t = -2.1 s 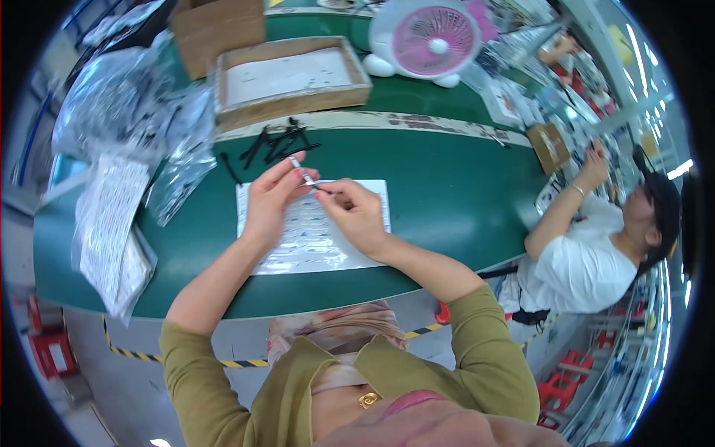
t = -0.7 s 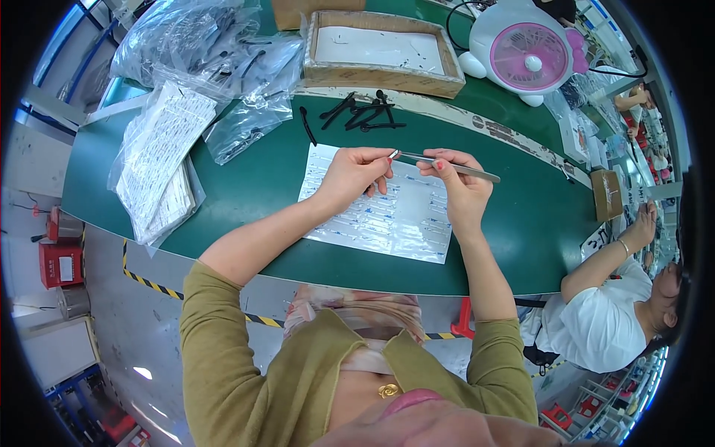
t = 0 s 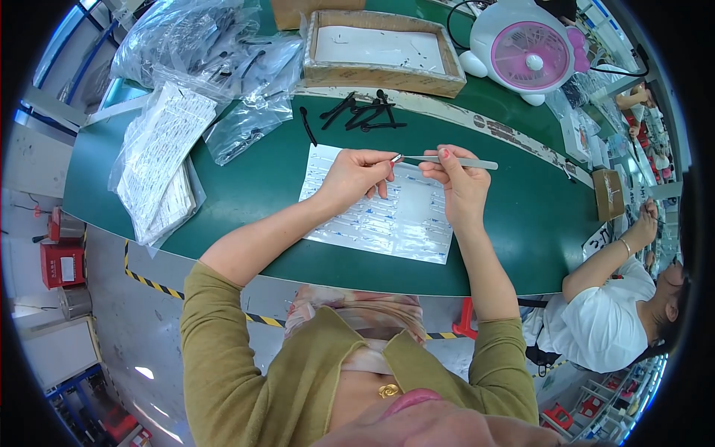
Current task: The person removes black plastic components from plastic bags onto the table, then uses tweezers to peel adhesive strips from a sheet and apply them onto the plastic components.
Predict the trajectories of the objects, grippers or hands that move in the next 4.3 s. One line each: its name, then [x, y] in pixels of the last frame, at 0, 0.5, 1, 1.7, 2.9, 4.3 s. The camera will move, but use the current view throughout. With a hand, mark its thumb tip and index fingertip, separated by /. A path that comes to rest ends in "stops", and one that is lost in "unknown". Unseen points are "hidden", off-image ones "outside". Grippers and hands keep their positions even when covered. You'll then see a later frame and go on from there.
black plastic component: [394, 161] [395, 158] [390, 154] [391, 157] [388, 180] [379, 154]
metal tweezers: [449, 161] [449, 159] [451, 159] [447, 165] hidden [455, 87]
left hand: [388, 164]/[400, 159] [388, 162]/[401, 157] [385, 158]/[398, 152] [387, 161]/[399, 153] [397, 170]/[411, 162] [378, 143]/[391, 135]
right hand: [446, 151]/[439, 147] [451, 148]/[441, 144] [454, 149]/[445, 143] [444, 155]/[436, 149] [423, 175]/[417, 159] [447, 82]/[441, 77]

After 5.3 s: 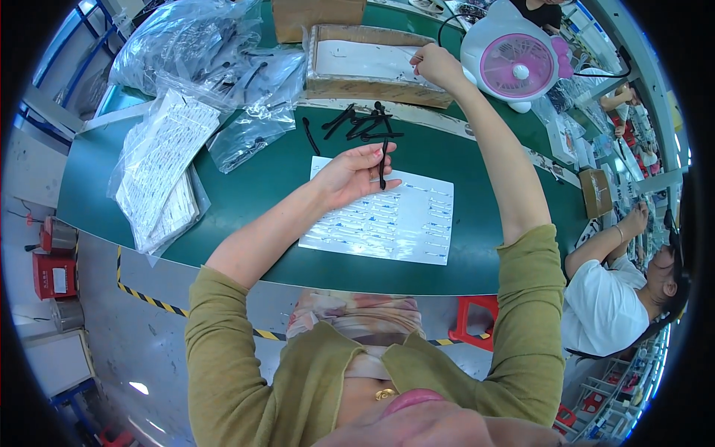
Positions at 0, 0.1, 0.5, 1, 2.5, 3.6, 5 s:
black plastic component: [383, 163] [380, 163] [381, 166] [382, 168] [378, 167] [364, 155] [375, 154]
metal tweezers: [413, 60] [410, 57] [399, 47] [416, 49] [435, 145] [433, 138] [438, 168]
left hand: [380, 153]/[392, 147] [380, 153]/[391, 147] [380, 155]/[391, 148] [376, 155]/[387, 150] [390, 159]/[394, 160] [385, 157]/[393, 166] [369, 143]/[379, 135]
right hand: [412, 65]/[415, 66] [415, 65]/[413, 66] [411, 62]/[408, 61] [403, 60]/[412, 64] [439, 137]/[432, 137] [451, 115]/[425, 127] [441, 158]/[439, 156]

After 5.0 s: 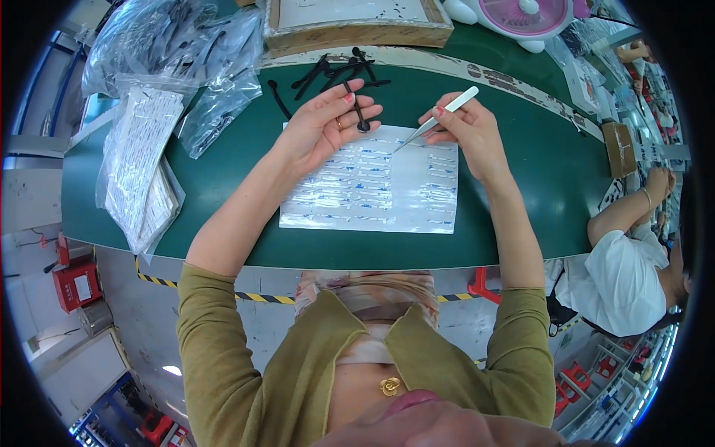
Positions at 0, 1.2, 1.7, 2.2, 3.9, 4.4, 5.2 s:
black plastic component: [357, 108] [352, 103] [346, 95] [360, 113] [313, 136] [388, 123] [398, 126]
metal tweezers: [437, 118] [418, 106] [413, 114] [409, 113] [396, 90] [478, 98] [509, 130]
left hand: [348, 96]/[361, 85] [344, 93]/[359, 81] [335, 81]/[352, 77] [355, 98]/[367, 98] [312, 135]/[319, 121] [385, 119]/[394, 110] [392, 123]/[397, 118]
right hand: [439, 107]/[437, 104] [418, 96]/[420, 93] [413, 104]/[415, 99] [406, 104]/[409, 99] [399, 79]/[397, 79] [493, 86]/[483, 80] [527, 104]/[505, 109]

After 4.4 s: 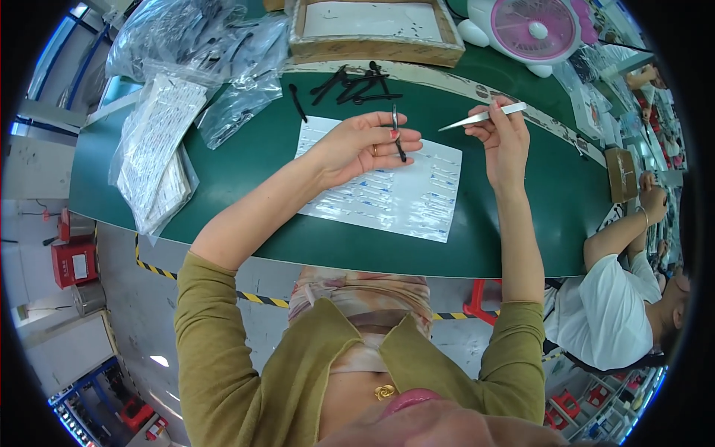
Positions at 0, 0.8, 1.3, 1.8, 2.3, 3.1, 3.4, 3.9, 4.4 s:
black plastic component: [397, 134] [406, 137] [406, 139] [407, 143] [407, 146] [419, 150] [420, 151] [426, 152] [434, 174]
metal tweezers: [483, 116] [509, 148] [473, 136] [476, 145] [473, 146] [463, 160] [460, 165] [466, 162] [482, 141]
white adhesive strip: hidden hidden hidden hidden hidden hidden hidden [430, 201] [440, 177]
left hand: [394, 130]/[404, 122] [401, 134]/[405, 130] [400, 137]/[405, 133] [404, 140]/[407, 140] [407, 143]/[408, 145] [416, 153]/[414, 142] [415, 154]/[415, 143] [411, 155]/[418, 147] [419, 174]/[427, 168]
right hand: [497, 106]/[488, 100] [527, 124]/[507, 128] [472, 129]/[473, 128] [475, 139]/[477, 134] [469, 139]/[473, 136] [456, 155]/[446, 157] [454, 157]/[448, 157] [464, 151]/[460, 146] [488, 133]/[489, 114]

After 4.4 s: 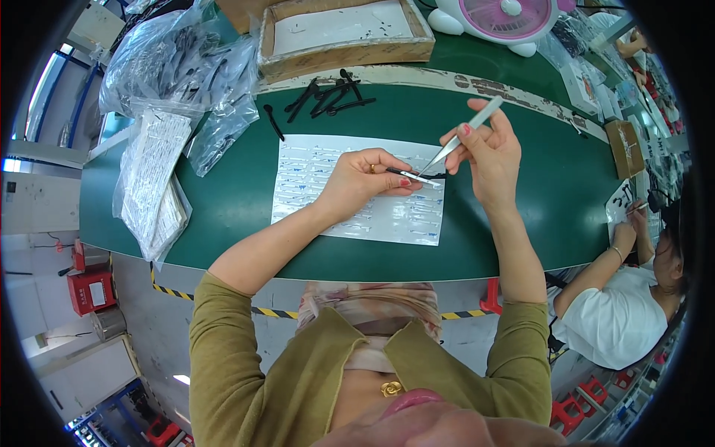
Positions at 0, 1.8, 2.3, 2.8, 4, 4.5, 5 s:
right hand: [464, 125]/[465, 104] [446, 121]/[449, 110] stops

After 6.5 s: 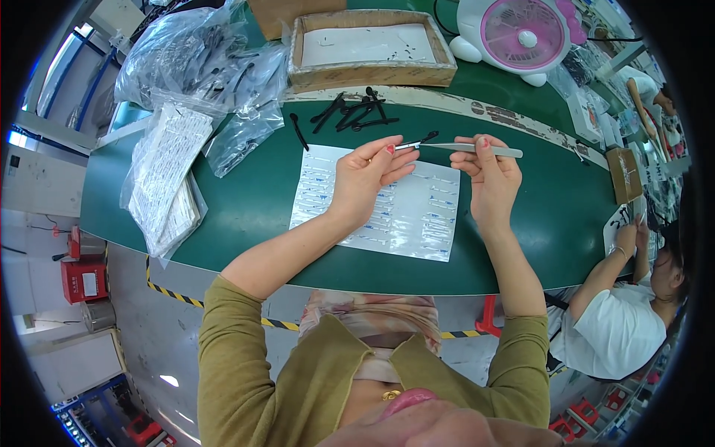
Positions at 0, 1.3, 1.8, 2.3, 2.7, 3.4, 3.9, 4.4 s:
black plastic component: [413, 144] [414, 149] [412, 149] [410, 150] [410, 147] [408, 141] [431, 181] [427, 187]
metal tweezers: [473, 149] [473, 151] [471, 152] [471, 152] [470, 151] [501, 159] [468, 152] [456, 159]
white adhesive strip: [407, 146] [406, 152] [406, 151] [404, 151] [403, 149] [401, 145] [425, 189] [423, 194]
right hand: [486, 140]/[475, 136] [481, 143]/[472, 135] [477, 145]/[468, 136] [475, 143]/[467, 135] [477, 145]/[466, 137] [512, 143]/[498, 126] [453, 149]/[444, 150] [440, 158]/[436, 154]

